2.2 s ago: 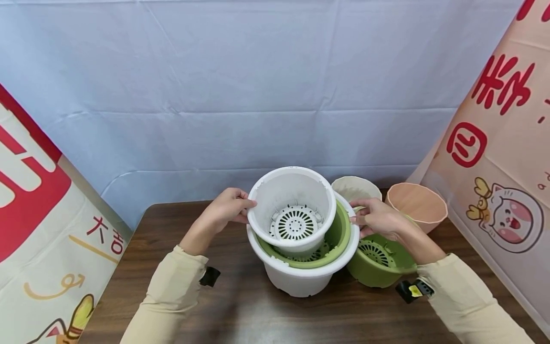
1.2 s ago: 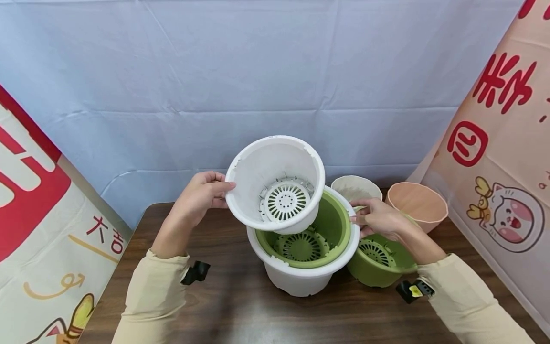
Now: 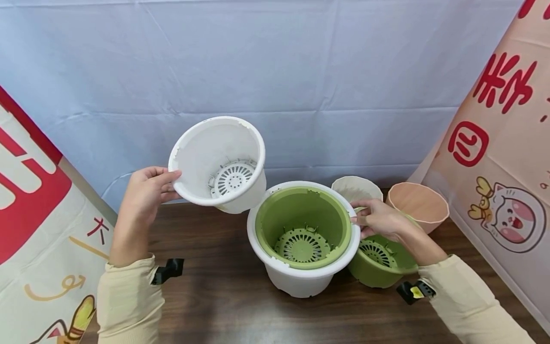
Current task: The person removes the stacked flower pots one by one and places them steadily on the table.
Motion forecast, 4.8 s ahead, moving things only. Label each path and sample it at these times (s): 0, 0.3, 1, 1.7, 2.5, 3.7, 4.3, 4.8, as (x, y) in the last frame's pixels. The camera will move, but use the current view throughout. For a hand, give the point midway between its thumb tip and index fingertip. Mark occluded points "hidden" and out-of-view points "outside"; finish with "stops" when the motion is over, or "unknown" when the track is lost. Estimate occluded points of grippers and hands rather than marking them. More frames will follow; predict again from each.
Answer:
small white flower pot: (220, 164) (211, 167) (206, 188) (219, 206) (229, 210) (237, 206) stops
left hand: (187, 172) (181, 175) (184, 197) (201, 214) (215, 216) (227, 214) (229, 211) (226, 209)

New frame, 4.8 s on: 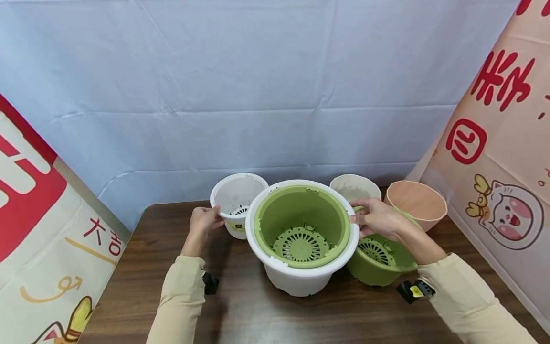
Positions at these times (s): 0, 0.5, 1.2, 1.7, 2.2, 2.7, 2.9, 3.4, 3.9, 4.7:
left hand: (224, 209) (220, 209) (225, 205) (235, 205) (246, 207) (259, 208) (261, 208) (265, 207) (271, 211) (270, 219)

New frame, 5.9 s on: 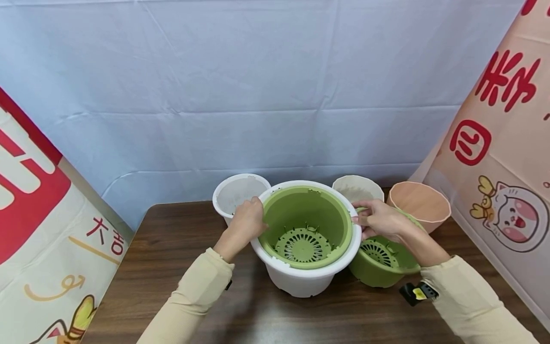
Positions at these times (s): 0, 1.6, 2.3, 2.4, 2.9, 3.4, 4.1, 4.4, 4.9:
large green flower pot: (305, 226) (303, 226) (303, 226) (303, 226) (301, 225) (301, 225) (299, 223) (298, 220) (299, 217)
left hand: (268, 217) (267, 215) (267, 214) (267, 215) (264, 218) (262, 218) (260, 216) (259, 212) (258, 207)

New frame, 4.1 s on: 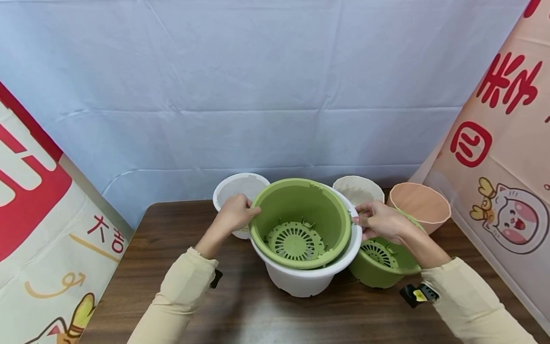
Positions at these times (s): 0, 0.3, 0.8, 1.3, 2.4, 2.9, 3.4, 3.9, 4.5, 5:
large green flower pot: (300, 223) (299, 220) (300, 217) (302, 216) (296, 201) (287, 185) (268, 173) (242, 167) (204, 166) (182, 176)
left hand: (262, 215) (260, 212) (260, 206) (263, 205) (252, 190) (240, 181) (219, 175) (196, 171) (164, 177) (146, 189)

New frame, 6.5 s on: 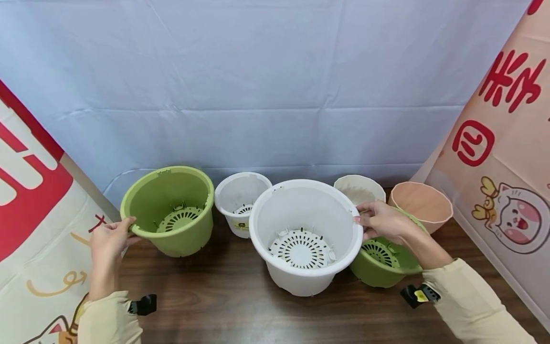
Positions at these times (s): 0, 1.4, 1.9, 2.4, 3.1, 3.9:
large green flower pot: (169, 210) (179, 213) (179, 212) (181, 209) stops
left hand: (145, 220) (157, 223) (160, 221) (161, 219) (161, 214) (153, 213)

